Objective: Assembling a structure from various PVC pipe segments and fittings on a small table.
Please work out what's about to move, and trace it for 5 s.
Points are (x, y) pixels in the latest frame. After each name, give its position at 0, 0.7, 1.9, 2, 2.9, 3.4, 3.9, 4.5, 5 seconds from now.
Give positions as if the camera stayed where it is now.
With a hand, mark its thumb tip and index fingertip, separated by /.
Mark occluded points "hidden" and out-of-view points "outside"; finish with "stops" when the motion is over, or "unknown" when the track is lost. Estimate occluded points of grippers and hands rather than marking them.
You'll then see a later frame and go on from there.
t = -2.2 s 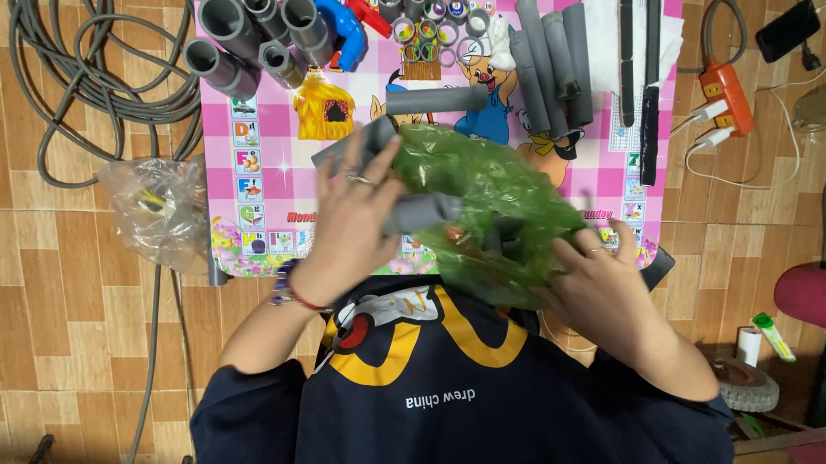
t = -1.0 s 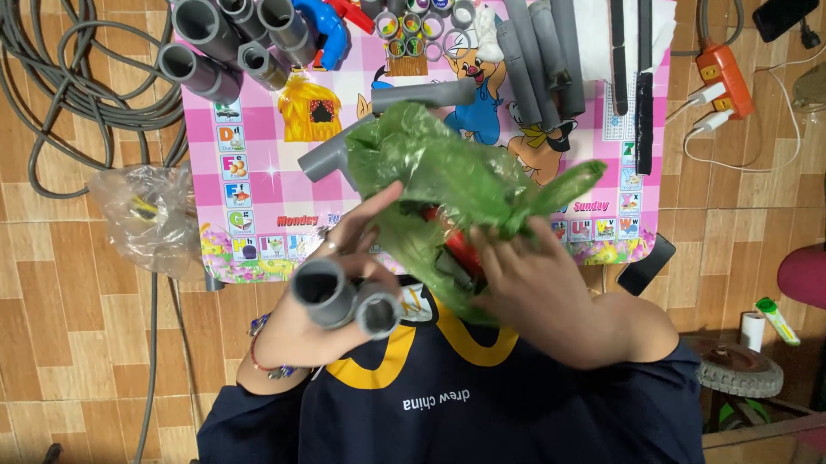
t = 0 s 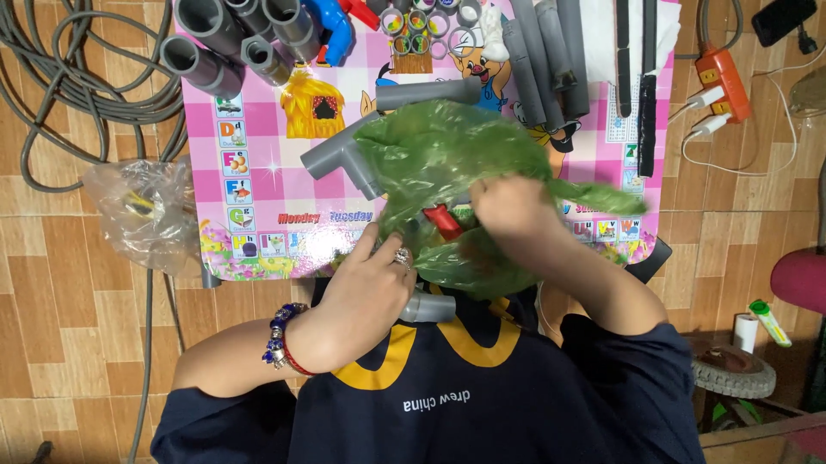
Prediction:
green plastic bag: (458, 193) (458, 189) (456, 192) (456, 192) (462, 201) (452, 187) (438, 184) (438, 191) (441, 192)
gray Y-shaped PVC pipe assembly: (418, 307) (429, 311) (425, 313) (425, 313) (423, 312) (421, 256) (408, 304) stops
short gray PVC connector: hidden (480, 198) (455, 161) (455, 161) (485, 61) (466, 62) stops
left hand: (389, 287)/(403, 269) (402, 281)/(420, 265) (394, 281)/(411, 269) (394, 279)/(409, 268) (389, 293)/(403, 272) (386, 247)/(396, 224) (375, 277)/(373, 259) (377, 284)/(371, 272) (373, 276)/(365, 265)
right hand: (478, 201)/(483, 195) (497, 216)/(472, 185) (456, 166)/(475, 161) (454, 160)/(466, 142) (504, 44)/(501, 41) (475, 260)/(459, 231) (465, 194)/(467, 176) (426, 209)/(442, 212) (449, 250)/(440, 230)

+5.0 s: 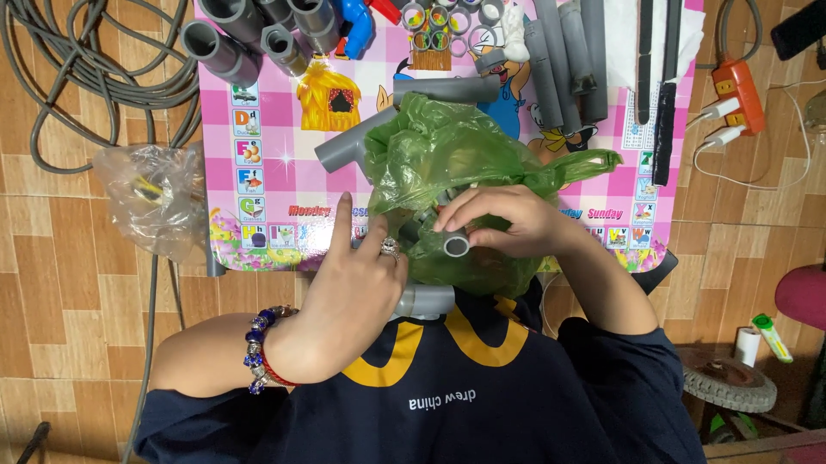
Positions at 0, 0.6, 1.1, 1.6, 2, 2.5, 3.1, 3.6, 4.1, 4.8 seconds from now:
green plastic bag: (458, 191) (463, 194) (461, 197) (457, 198) (450, 190) (466, 212) (452, 199) (452, 201) (458, 207) (457, 211)
gray Y-shaped PVC pipe assembly: (419, 302) (422, 307) (423, 309) (424, 310) (423, 333) (422, 342) (419, 327) (417, 316) stops
small gray PVC sleeve: (456, 245) hidden hidden (398, 38) stops
small gray PVC sleeve: hidden hidden hidden hidden hidden hidden hidden (450, 249) (450, 52) (382, 45)
left hand: (386, 272)/(378, 261) (392, 281)/(388, 267) (389, 281)/(389, 265) (389, 283)/(390, 266) (392, 301)/(396, 280) (391, 309)/(399, 288) (386, 299)/(394, 281) (378, 290)/(390, 270) (378, 293)/(391, 275) (382, 296)/(395, 276)
right hand: (465, 250)/(456, 229) outside outside (403, 43)/(395, 20) (462, 261)/(440, 232) (487, 316)/(490, 299) (453, 223)/(449, 214) (466, 242)/(450, 248) (449, 69)/(453, 45) (384, 56)/(387, 27)

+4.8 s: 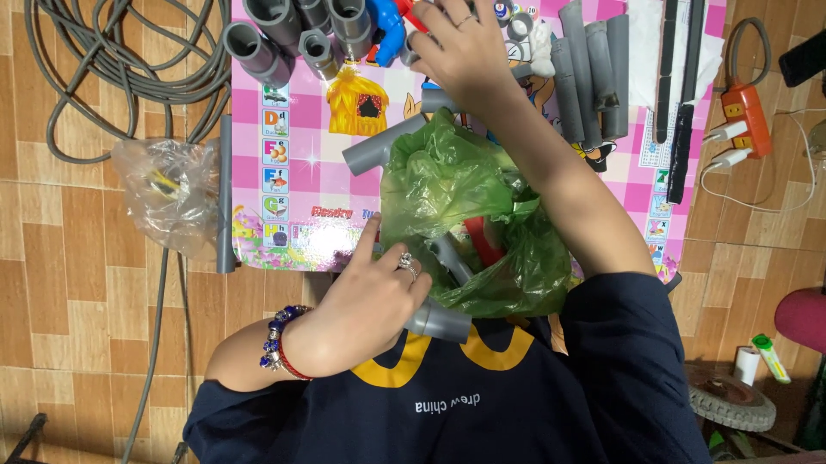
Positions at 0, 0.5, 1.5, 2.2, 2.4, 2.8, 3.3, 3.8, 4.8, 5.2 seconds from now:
green plastic bag: (475, 217) (478, 202) (484, 204) (472, 201) (478, 194) (489, 180) (483, 180) (510, 192) (501, 198) (503, 199)
gray Y-shaped PVC pipe assembly: (435, 322) (430, 310) (440, 325) (435, 317) (431, 277) (436, 299) (436, 286) (441, 256) (451, 305) (452, 305)
small gray PVC ring: hidden hidden (500, 54) (438, 63) stops
straight gray PVC pipe segment: hidden hidden hidden hidden hidden hidden hidden (491, 197) (499, 223) (496, 228)
left hand: (397, 297)/(411, 277) (393, 285)/(408, 262) (412, 292)/(423, 276) (404, 286)/(414, 269) (400, 256)/(406, 233) (404, 274)/(405, 253) (396, 259)/(414, 244) (399, 261)/(415, 215) (414, 289)/(426, 258) (416, 288)/(427, 259)
right hand: (411, 63)/(417, 35) (509, 240)/(501, 225) (497, 73)/(506, 62) (469, 134)/(472, 127) (502, 198)/(491, 182) (496, 198)/(495, 143) (463, 184)/(463, 167) (484, 205)/(487, 188) (491, 234)/(507, 228) (487, 244)/(499, 234)

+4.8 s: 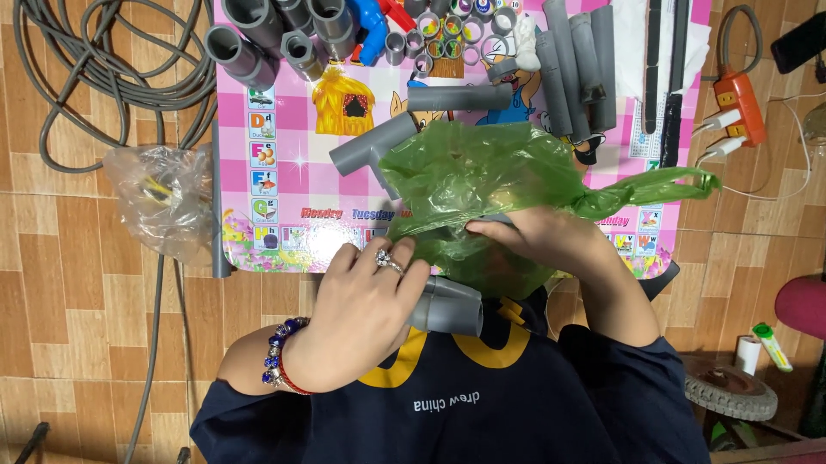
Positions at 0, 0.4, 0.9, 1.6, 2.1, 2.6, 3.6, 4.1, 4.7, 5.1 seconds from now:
green plastic bag: (483, 200) (484, 201) (477, 183) (476, 198) (476, 198) (476, 198) (476, 198) (476, 198) (476, 198) (466, 197)
gray Y-shaped PVC pipe assembly: (441, 307) (442, 306) (388, 268) (437, 211) (444, 204) (426, 200) (426, 215) (431, 229) (431, 228) (393, 215)
straight gray PVC pipe segment: (490, 222) (488, 227) (484, 218) (491, 226) (510, 203) (501, 208) (630, 137) (574, 72) outside hidden
left hand: (404, 292)/(415, 261) (406, 291)/(416, 261) (452, 278)/(445, 251) (460, 215)/(450, 203) (436, 204)/(437, 187) (450, 209)/(438, 191) (439, 232)/(432, 203) (438, 244)/(431, 217) (442, 242)/(435, 216) (439, 234)/(433, 186)
right hand: (483, 233)/(499, 226) (479, 244)/(491, 233) (473, 238)/(463, 202) (508, 202)/(470, 232) (538, 197)/(504, 164) (486, 217)/(493, 214) (608, 137)/(655, 114) outside outside (471, 226)/(456, 191)

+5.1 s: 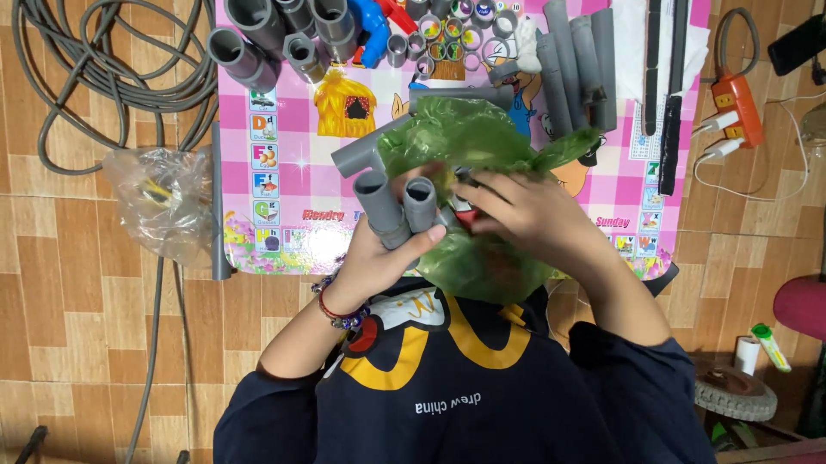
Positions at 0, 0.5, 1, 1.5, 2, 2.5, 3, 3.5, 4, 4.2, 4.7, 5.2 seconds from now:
green plastic bag: (472, 193) (499, 213) (505, 223) (502, 188) (499, 200) (486, 198) (490, 196) (497, 200) (495, 210) (492, 206) (489, 217) (489, 217)
gray Y-shaped PVC pipe assembly: (396, 213) (430, 258) (475, 275) (475, 259) (439, 273) (433, 275) (441, 283) (457, 280) (476, 309) (466, 292) (457, 265) (457, 266)
short gray PVC connector: (503, 71) (503, 71) (503, 71) (503, 71) (503, 71) (503, 71) (503, 71) (503, 71) (503, 71) (503, 71) (503, 71) (489, 61)
small gray PVC ring: hidden hidden hidden hidden hidden hidden hidden hidden hidden hidden (578, 160) (454, 58)
left hand: (442, 232)/(436, 184) (462, 293)/(450, 256) (492, 307)/(488, 287) (494, 292)/(492, 245) (462, 321)/(455, 286) (446, 314)/(448, 282) (460, 321)/(470, 270) (474, 321)/(486, 281) (469, 326)/(467, 307) (467, 314)/(464, 289) (458, 291)/(464, 257) (458, 297)/(459, 265)
right hand: (473, 223)/(459, 189) (513, 354)/(525, 327) (544, 287)/(554, 279) (564, 194)/(567, 194) (516, 295)/(517, 270) (512, 276)/(515, 257) (516, 268)/(504, 247) (521, 266)/(516, 237) (521, 287)/(520, 277) (522, 283)/(517, 275) (575, 172)/(568, 167) (460, 64)/(464, 58)

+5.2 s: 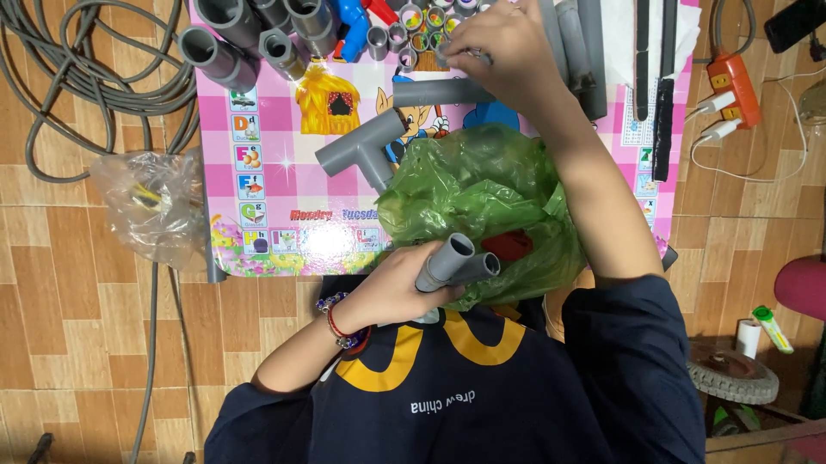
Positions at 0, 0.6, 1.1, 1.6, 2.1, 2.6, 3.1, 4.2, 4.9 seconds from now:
gray Y-shaped PVC pipe assembly: (453, 266) (455, 267) (457, 269) (459, 269) (459, 270) (459, 270) (457, 271) (457, 253) (474, 291)
small gray PVC ring: (445, 54) (426, 74) (426, 74) (426, 74) (424, 73) (439, 49) hidden (437, 55) (437, 55)
left hand: (455, 296)/(455, 264) (456, 297)/(453, 269) (458, 296)/(461, 264) (457, 299)/(456, 272) (458, 299)/(455, 272) (458, 299)/(455, 271) (458, 301)/(456, 272) (474, 279)/(471, 243) (439, 298)/(467, 263)
right hand: (451, 61)/(454, 54) (519, 23)/(513, 16) (503, 18)/(500, 14) (443, 76)/(432, 52) (429, 79)/(431, 59) (456, 43)/(447, 29) (459, 70)/(458, 62) (548, 250)/(540, 247) (530, 227)/(530, 226)

